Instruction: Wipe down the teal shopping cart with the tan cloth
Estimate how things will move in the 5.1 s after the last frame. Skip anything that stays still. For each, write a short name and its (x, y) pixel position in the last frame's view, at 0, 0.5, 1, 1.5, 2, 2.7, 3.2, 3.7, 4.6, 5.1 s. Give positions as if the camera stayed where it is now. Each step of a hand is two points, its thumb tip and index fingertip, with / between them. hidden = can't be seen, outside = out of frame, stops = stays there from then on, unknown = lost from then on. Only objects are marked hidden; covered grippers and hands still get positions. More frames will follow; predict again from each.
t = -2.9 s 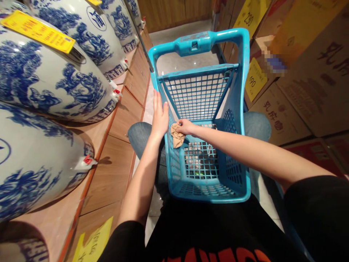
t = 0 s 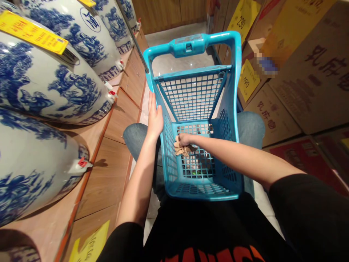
tan cloth: (182, 148) (179, 139) (178, 143) (170, 127) (172, 132) (173, 141) (170, 132) (172, 135) (175, 139) (178, 147)
left hand: (161, 103)/(156, 91) (162, 103)/(156, 92) (160, 102)/(156, 92) (156, 107)/(154, 97) (156, 108)/(154, 99) (161, 133)/(159, 123) (159, 135)/(159, 124) (163, 137)/(159, 124) stops
right hand: (182, 148)/(178, 145) (176, 138)/(174, 136) (172, 137)/(170, 135) (169, 125)/(168, 122) (169, 126)/(167, 123) (170, 136)/(167, 135) (169, 131)/(165, 131) unknown

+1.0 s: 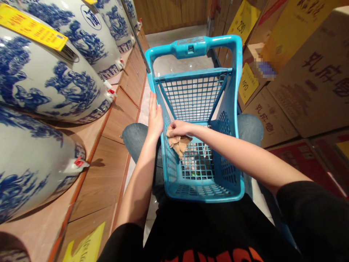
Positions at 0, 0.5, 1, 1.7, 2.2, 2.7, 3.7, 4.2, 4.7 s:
tan cloth: (178, 143) (172, 127) (173, 133) (174, 142) (171, 132) (173, 135) (175, 140) (179, 148) (177, 148)
left hand: (162, 102)/(158, 92) (158, 107)/(156, 97) (157, 108)/(156, 98) (162, 133)/(160, 123) (160, 135)/(160, 124) (165, 138)/(160, 124) stops
right hand: (172, 137)/(171, 135) (171, 125)/(170, 122) (170, 126)/(168, 123) (171, 136)/(168, 135) (170, 132)/(167, 131) unknown

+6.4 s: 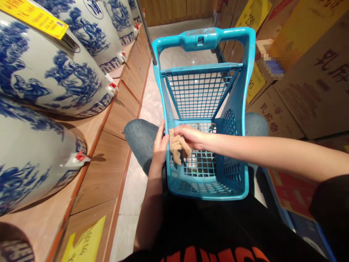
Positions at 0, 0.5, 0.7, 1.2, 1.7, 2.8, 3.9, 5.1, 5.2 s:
tan cloth: (182, 152) (183, 157) (182, 156) (178, 152) (179, 146) hidden (183, 147) (177, 134) (177, 133)

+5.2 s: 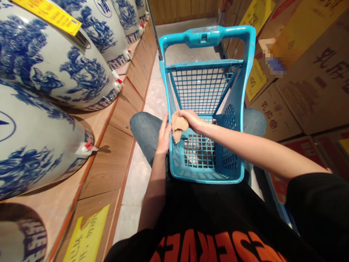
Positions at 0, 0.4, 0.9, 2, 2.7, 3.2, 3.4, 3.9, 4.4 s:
tan cloth: (178, 125) (181, 135) (185, 145) (181, 113) (184, 123) (185, 122) (202, 119) (182, 122) (185, 120)
left hand: (171, 123)/(169, 112) (170, 122)/(168, 112) (171, 123)/(169, 112) (172, 124)/(169, 111) (180, 87)/(187, 64) (180, 85)/(188, 64) (181, 89)/(189, 71) (178, 106)/(178, 107) (181, 105)/(179, 108)
right hand: (170, 124)/(171, 125) (176, 129)/(178, 131) (179, 140)/(181, 139) (182, 122)/(180, 119) (187, 128)/(185, 123) (186, 127)/(182, 125) (197, 122)/(197, 117) (184, 127)/(179, 123) (185, 127)/(182, 120)

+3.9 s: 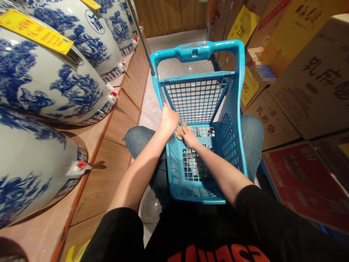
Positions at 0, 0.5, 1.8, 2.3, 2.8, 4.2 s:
tan cloth: (181, 131) (183, 129) (178, 132) (178, 134) (179, 139) (180, 140)
right hand: (183, 136)/(177, 133) (183, 136)/(180, 129) (179, 139)/(175, 135) (178, 139)/(177, 139) (179, 142)/(179, 141) (176, 140)/(175, 140)

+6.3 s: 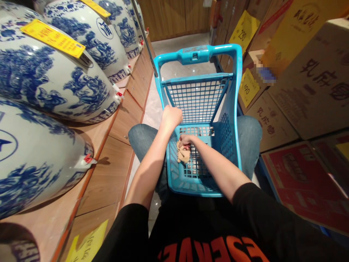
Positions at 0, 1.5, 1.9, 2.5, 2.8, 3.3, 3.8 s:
tan cloth: (183, 152) (183, 151) (184, 148) (183, 143) (184, 147) (183, 144) (184, 142)
right hand: (176, 145)/(178, 143) (176, 142)/(177, 143) (178, 138)/(179, 139) (184, 133)/(183, 131) (179, 139)/(179, 132) (180, 138)/(180, 132) (181, 136)/(185, 127)

